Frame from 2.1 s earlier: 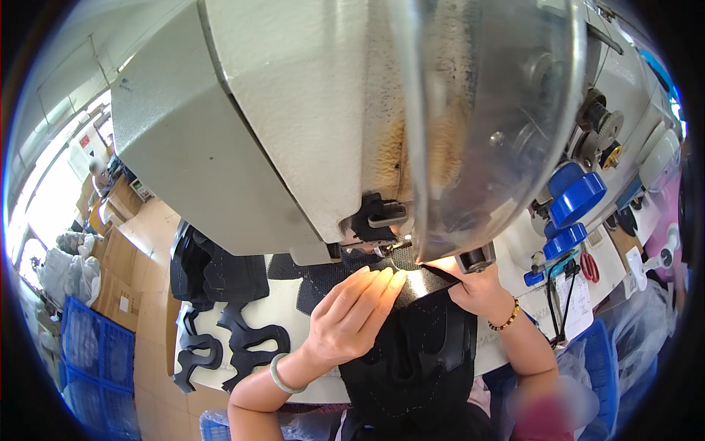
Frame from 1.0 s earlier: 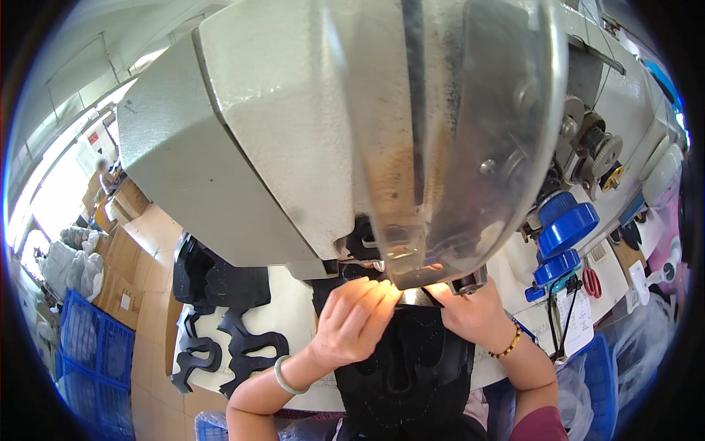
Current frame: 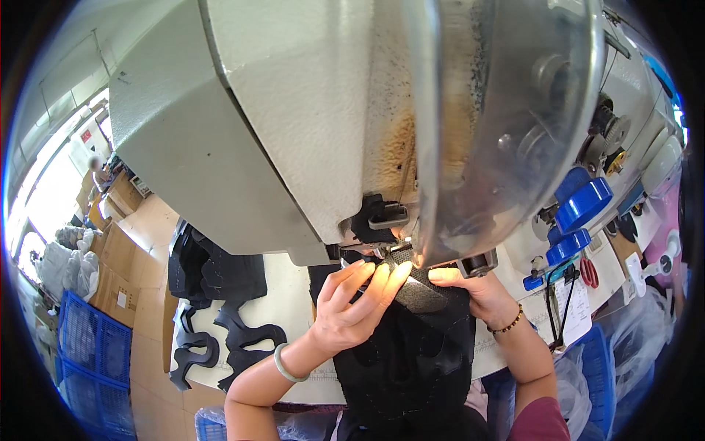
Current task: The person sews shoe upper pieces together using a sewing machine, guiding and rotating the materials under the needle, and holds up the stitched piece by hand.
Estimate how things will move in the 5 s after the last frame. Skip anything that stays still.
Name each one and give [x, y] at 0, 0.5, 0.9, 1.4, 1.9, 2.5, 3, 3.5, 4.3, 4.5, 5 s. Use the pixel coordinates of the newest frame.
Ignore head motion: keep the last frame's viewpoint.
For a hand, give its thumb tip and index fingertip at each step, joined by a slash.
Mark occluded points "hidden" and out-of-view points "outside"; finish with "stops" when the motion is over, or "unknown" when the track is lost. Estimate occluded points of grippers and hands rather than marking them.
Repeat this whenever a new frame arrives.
black mesh shoe upper: [408, 293] [409, 293] [404, 302] [402, 303] [403, 307] [411, 303] [394, 331] [391, 347] [382, 323] [382, 322] [419, 321]
black U-shaped overlay piece: [253, 336] [253, 336] [253, 336] [253, 336] [253, 336] [253, 336] [253, 336] [226, 366] hidden [455, 405] [481, 349]
left hand: [383, 289]/[400, 272] [372, 297]/[394, 279] [375, 287]/[391, 278] [362, 285]/[385, 273] [363, 289]/[392, 273] [370, 289]/[390, 267] [264, 315]/[246, 308] [240, 322]/[224, 325] [302, 354]/[300, 357] [372, 324]/[366, 334] [369, 316]/[368, 278]
right hand: [433, 280]/[425, 262] [418, 289]/[407, 277] [414, 296]/[400, 293] [407, 306]/[397, 300] [426, 287]/[419, 290] [482, 180]/[492, 171] [467, 406]/[457, 410] [418, 328]/[424, 288] [402, 311]/[401, 285] [400, 315]/[395, 288] [447, 301]/[451, 268]

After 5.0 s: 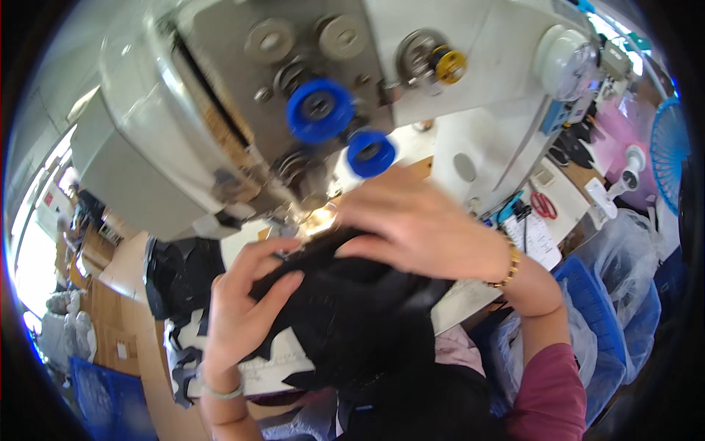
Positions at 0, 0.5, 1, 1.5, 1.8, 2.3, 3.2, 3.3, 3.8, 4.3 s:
black mesh shoe upper: [347, 281] [350, 249] [351, 254] [353, 248] [347, 242] [341, 243] [340, 241] [342, 241] [340, 245] [343, 262]
black U-shaped overlay piece: [352, 281] [338, 273] [333, 286] [343, 282] [335, 274] [303, 279] [307, 249] [308, 248] stops
left hand: [293, 283]/[284, 249] [298, 267]/[287, 261] [293, 272]/[281, 270] [295, 274]/[284, 268] [295, 274]/[282, 265] [300, 269]/[272, 240] [304, 258]/[298, 248] [304, 258]/[300, 248] [310, 257]/[300, 246] [306, 251]/[297, 239]
right hand: [352, 253]/[346, 222] [374, 281]/[376, 268] [373, 285]/[378, 274] [370, 292]/[384, 276] [369, 286]/[384, 271] [356, 275]/[350, 263] [355, 253]/[362, 240] [355, 252]/[361, 238] [355, 239]/[365, 228] [362, 244]/[362, 216]

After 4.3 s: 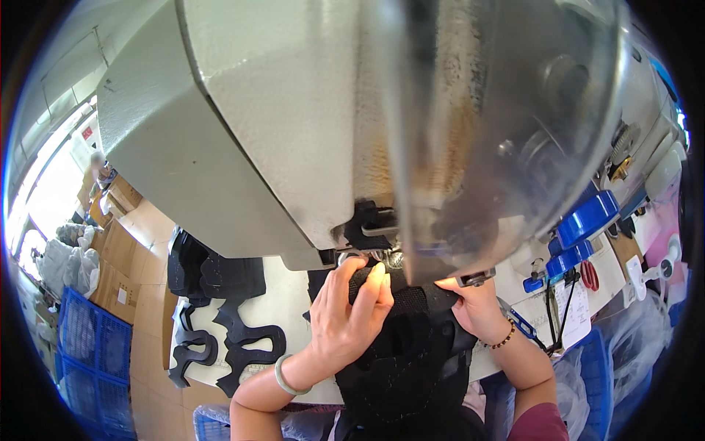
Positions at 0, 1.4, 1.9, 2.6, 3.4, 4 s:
black mesh shoe upper: [408, 295] [428, 314] [410, 299] [409, 304] [409, 301] [409, 312]
black U-shaped overlay piece: [410, 289] [436, 327] [410, 299] [409, 302] [404, 301] [409, 317]
left hand: [378, 279]/[375, 268] [352, 316]/[360, 297] [449, 339]/[445, 322] [452, 332]/[443, 333] [435, 334]/[421, 334] [366, 307]/[361, 331]
right hand: [434, 283]/[440, 253] [463, 319]/[466, 302] [469, 295]/[475, 286] [464, 309]/[467, 295] [463, 303]/[438, 277] [462, 324]/[452, 299]

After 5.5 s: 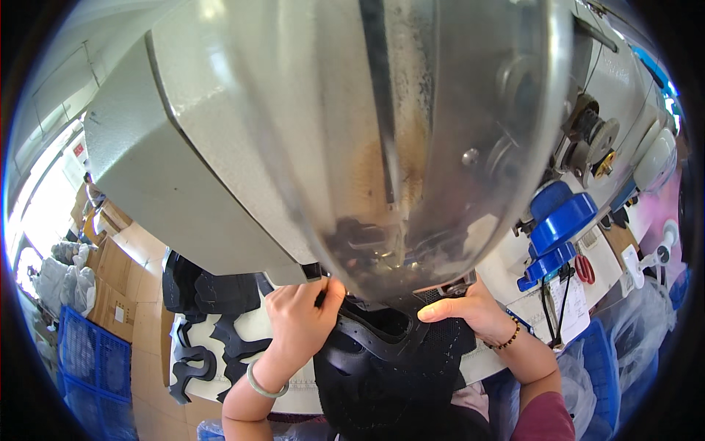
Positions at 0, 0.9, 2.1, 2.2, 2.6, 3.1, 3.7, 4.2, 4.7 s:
black mesh shoe upper: [386, 325] [380, 308] [381, 307] [380, 306] [382, 300] [379, 308] [379, 306] [370, 309] [357, 312]
black U-shaped overlay piece: [377, 336] [369, 320] [365, 333] [364, 334] [377, 334] [347, 341] [358, 335] [348, 337] [324, 341]
left hand: [340, 279]/[330, 287] [365, 324]/[368, 284] [350, 308]/[362, 283] [351, 308]/[360, 281] [356, 312]/[361, 275] [353, 308]/[359, 289] [353, 317]/[362, 289] [340, 309]/[353, 291] [331, 303]/[357, 288]
right hand: [423, 316]/[414, 278] [377, 308]/[372, 297] [379, 317]/[379, 329] [378, 318]/[379, 332] [392, 304]/[390, 317] [414, 299]/[408, 297] [370, 338]/[363, 333] [381, 317]/[375, 318] [361, 328]/[356, 343]

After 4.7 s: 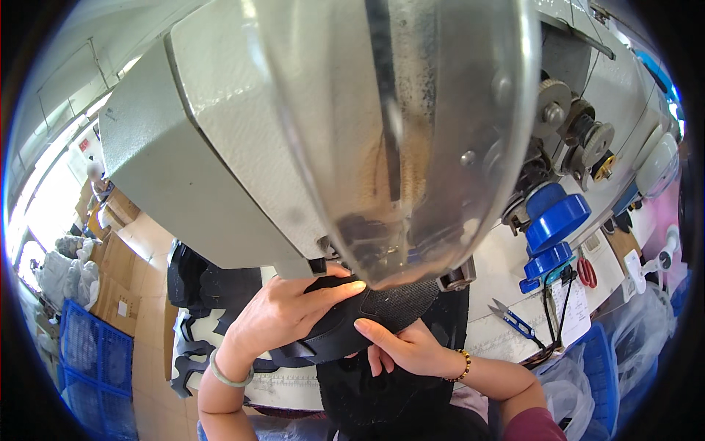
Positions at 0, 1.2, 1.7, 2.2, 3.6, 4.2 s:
black mesh shoe upper: [358, 309] [378, 304] [375, 307] [373, 298] [375, 296] [388, 306]
black U-shaped overlay piece: [325, 336] [372, 331] [392, 334] [383, 324] [387, 304] [399, 308]
left hand: [333, 298]/[359, 284] [358, 306]/[367, 278] [366, 321]/[369, 290] [369, 316]/[379, 313] [355, 301]/[376, 288] [360, 300]/[363, 285]
right hand: [362, 324]/[356, 339] [394, 293]/[377, 293] [411, 275]/[406, 260] [442, 293]/[461, 308] [431, 265]/[437, 260] [424, 281]/[431, 285]

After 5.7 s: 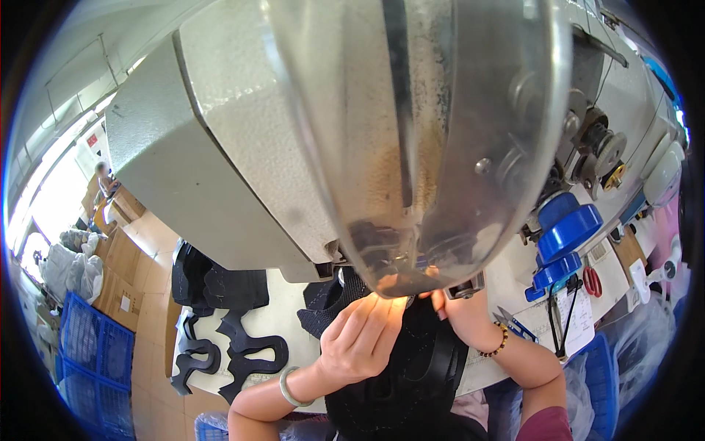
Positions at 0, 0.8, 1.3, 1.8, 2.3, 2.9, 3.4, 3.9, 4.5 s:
black mesh shoe upper: [374, 295] [388, 292] [405, 293] [440, 290] [453, 294] [457, 285] [424, 265] [164, 169] [221, 237]
black U-shaped overlay piece: [402, 301] [403, 294] [402, 296] [413, 295] [432, 286] [424, 288] [405, 263] [162, 168] [222, 227]
left hand: [386, 308]/[394, 303] [386, 296]/[385, 286] [378, 296]/[379, 289] [380, 290]/[379, 281] [371, 283]/[365, 266] [342, 281]/[342, 271] [294, 176]/[303, 173] [155, 164]/[166, 176] [283, 287]/[274, 293]
right hand: [428, 274]/[419, 269] [446, 258]/[435, 265] [453, 268]/[435, 269] [439, 303]/[426, 283] [424, 298]/[408, 292] [403, 304]/[395, 292] [405, 294]/[393, 287] [483, 254]/[469, 268] [380, 359]/[403, 318]

